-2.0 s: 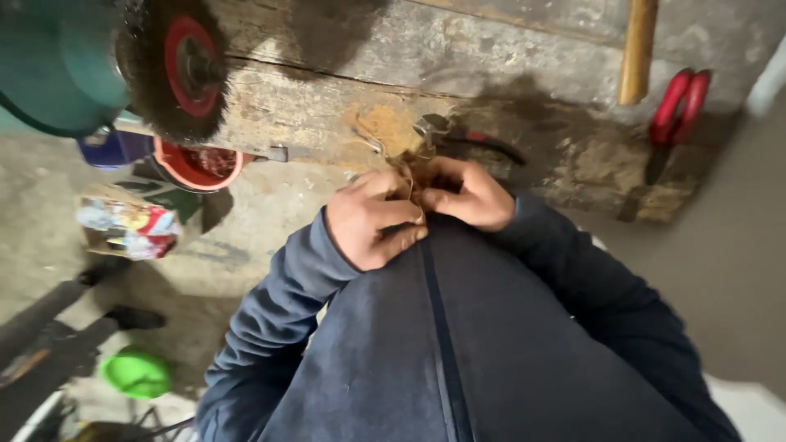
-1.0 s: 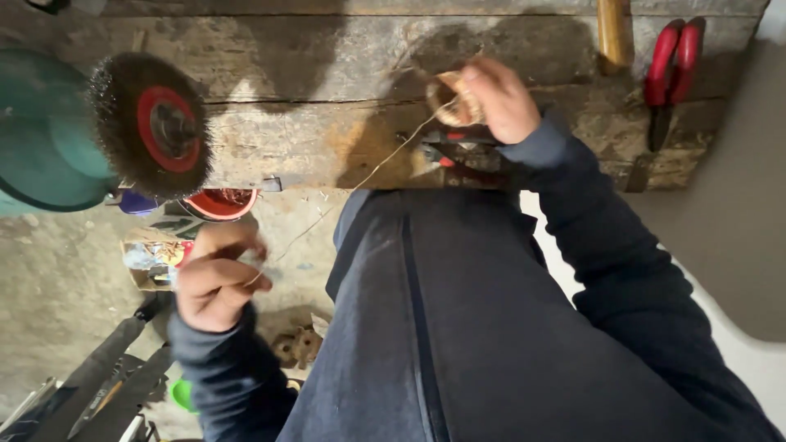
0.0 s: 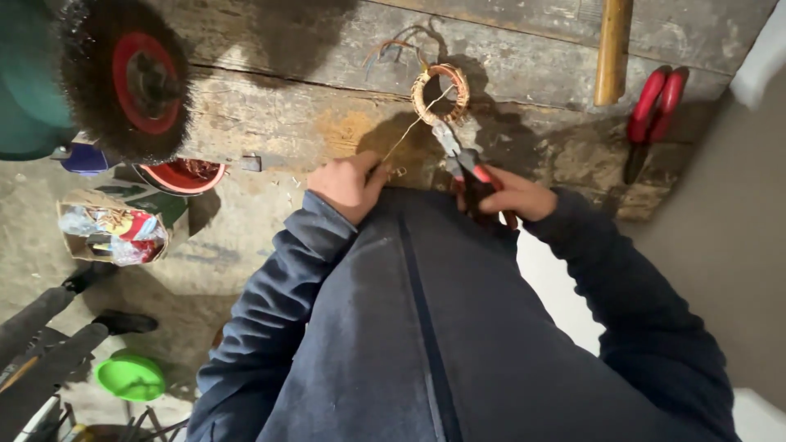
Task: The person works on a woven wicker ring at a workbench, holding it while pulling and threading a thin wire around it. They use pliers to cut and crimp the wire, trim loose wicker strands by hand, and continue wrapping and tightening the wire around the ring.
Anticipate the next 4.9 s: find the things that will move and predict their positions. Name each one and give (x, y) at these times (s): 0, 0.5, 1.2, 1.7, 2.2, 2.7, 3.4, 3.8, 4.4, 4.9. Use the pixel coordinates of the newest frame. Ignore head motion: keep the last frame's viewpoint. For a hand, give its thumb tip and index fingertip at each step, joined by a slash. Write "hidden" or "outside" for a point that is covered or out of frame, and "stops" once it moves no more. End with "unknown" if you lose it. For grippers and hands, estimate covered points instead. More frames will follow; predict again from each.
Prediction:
woven copper-colored ring: (440, 95) (440, 95) (440, 95) (440, 95) (440, 95) (440, 95) (440, 95) (440, 95) (453, 100) (465, 100)
red and black cutting pliers: (469, 169) (459, 169) (463, 178) (461, 180) (454, 187) (464, 177) (522, 158) (612, 146) stops
short crinkled pale strand: (400, 140) (406, 151) (414, 152) (417, 166) (436, 180) (427, 143) (367, 106) (339, 102) (346, 107) (346, 107)
left hand: (391, 168)/(374, 165) (394, 178)/(388, 174) (397, 176)/(385, 193) (403, 187)/(387, 201) (431, 174)/(426, 185) (428, 156)/(416, 152) (368, 134)/(355, 117) (364, 116)/(349, 87) (423, 137)/(414, 96) (459, 145)/(450, 99)
right hand: (490, 199)/(456, 182) (483, 214)/(467, 163) (483, 220)/(463, 176) (482, 218)/(453, 189) (438, 203)/(432, 183) (453, 206)/(447, 181) (500, 175)/(509, 137) (473, 129)/(487, 86) (452, 109)/(457, 105) (490, 118)/(484, 98)

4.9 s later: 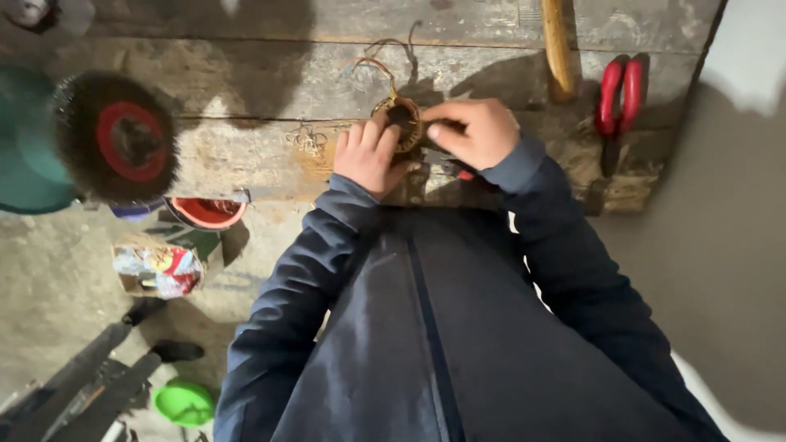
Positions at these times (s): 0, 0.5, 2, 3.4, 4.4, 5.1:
woven copper-colored ring: (398, 125) (401, 116) (303, 221) (362, 204) (368, 183) (389, 179)
long crinkled pale strand: hidden hidden hidden (373, 186) hidden (373, 213)
left hand: (414, 162)/(396, 121) (415, 121)/(404, 103) (309, 235)/(321, 199) (353, 221)/(376, 193) (363, 191)/(354, 197) (365, 237)/(363, 241)
right hand: (429, 137)/(422, 118) (438, 130)/(438, 108) (308, 211)/(298, 197) (382, 192)/(376, 175) (381, 197)/(391, 181) (410, 183)/(418, 170)

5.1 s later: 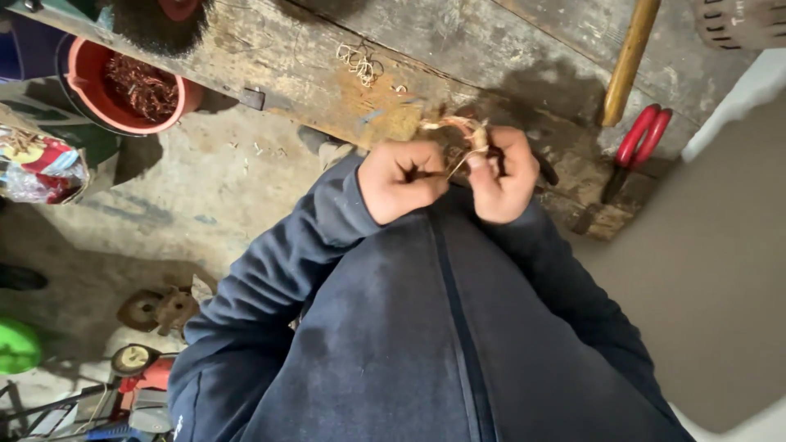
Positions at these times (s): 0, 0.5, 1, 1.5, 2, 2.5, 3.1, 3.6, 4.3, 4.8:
woven copper-colored ring: (457, 139) (447, 129) (441, 132) (439, 152) (432, 143) (423, 117) (441, 143) (428, 137) (412, 93) (341, 54)
long crinkled pale strand: (459, 162) (458, 151) (442, 144) (446, 147) (450, 151) (453, 154) (462, 161) (440, 156) (464, 159) (435, 155)
left hand: (439, 184)/(431, 188) (433, 199)/(414, 206) (443, 171)/(438, 134) (440, 193)/(433, 168) (430, 180)/(427, 149) (419, 157)/(415, 137) (432, 170)/(438, 150) (416, 138)/(434, 124) (411, 116)/(402, 92) (334, 68)/(344, 56)
right hand: (478, 150)/(488, 142) (462, 139)/(480, 118) (456, 146)/(454, 134) (445, 169)/(427, 154) (440, 160)/(428, 153) (475, 174)/(476, 179) (524, 190)/(507, 203) (460, 200)/(460, 205) (548, 222)/(533, 229) (522, 210)/(517, 222)

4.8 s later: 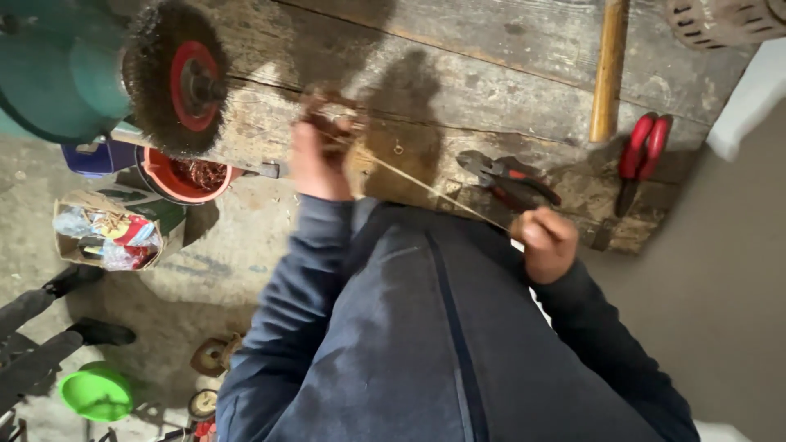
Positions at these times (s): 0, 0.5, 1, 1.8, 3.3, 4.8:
woven copper-colored ring: (333, 120) (372, 124) (439, 172) (450, 180) (506, 131) hidden
long crinkled pale strand: (430, 189) (496, 178) (470, 179) hidden (509, 195) hidden
left hand: (327, 133)/(336, 121) (368, 142)/(368, 123) (438, 211)/(443, 173) (432, 205)/(448, 181) (470, 267)/(464, 271) unknown
right hand: (520, 228)/(520, 240) (663, 215)/(648, 231) (545, 169)/(554, 172) (460, 187)/(473, 181) (511, 120)/(520, 106) unknown

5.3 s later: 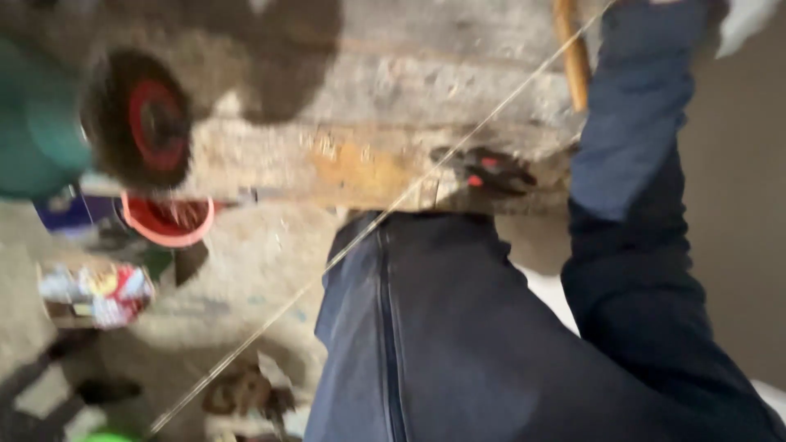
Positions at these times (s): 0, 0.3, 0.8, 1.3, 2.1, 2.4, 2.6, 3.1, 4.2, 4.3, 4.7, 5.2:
woven copper-colored ring: hidden hidden (497, 91) (400, 146) (522, 45) (542, 42) (545, 31) (540, 39) (465, 25) (446, 60) (410, 176) (412, 153)
long crinkled pale strand: hidden hidden (391, 243) (395, 221) (385, 230) (379, 229) (388, 233) (414, 177) (402, 223) (384, 232) (346, 185) (345, 182)

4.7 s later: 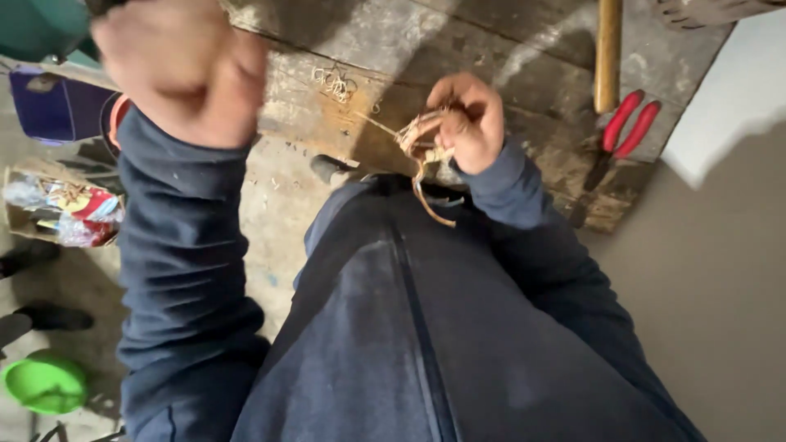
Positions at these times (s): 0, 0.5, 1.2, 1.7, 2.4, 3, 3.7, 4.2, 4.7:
woven copper-colored ring: (430, 136) (431, 115) (449, 89) stops
red and black cutting pliers: (495, 158) (495, 158) (495, 158) (495, 158) (454, 171) (460, 167) (456, 171) (449, 178) (448, 173)
long crinkled pale strand: (375, 124) (363, 128) (353, 131) (392, 124) (392, 209) (396, 211) (398, 209) (402, 197) (403, 197)
left hand: (248, 52)/(228, 82) (437, 201)/(418, 201) (297, 111)/(289, 109) (372, 140)/(362, 137) (389, 183)/(395, 192) (401, 194)/(403, 202) (405, 194)/(404, 203) stops
right hand: (452, 109)/(457, 109) (458, 109)/(452, 81) (482, 88)/(475, 53) (463, 121)/(482, 88) (454, 215)/(435, 200) (470, 211)/(435, 194) (458, 216)/(442, 199) (455, 219)/(436, 190) (452, 216)/(435, 194)

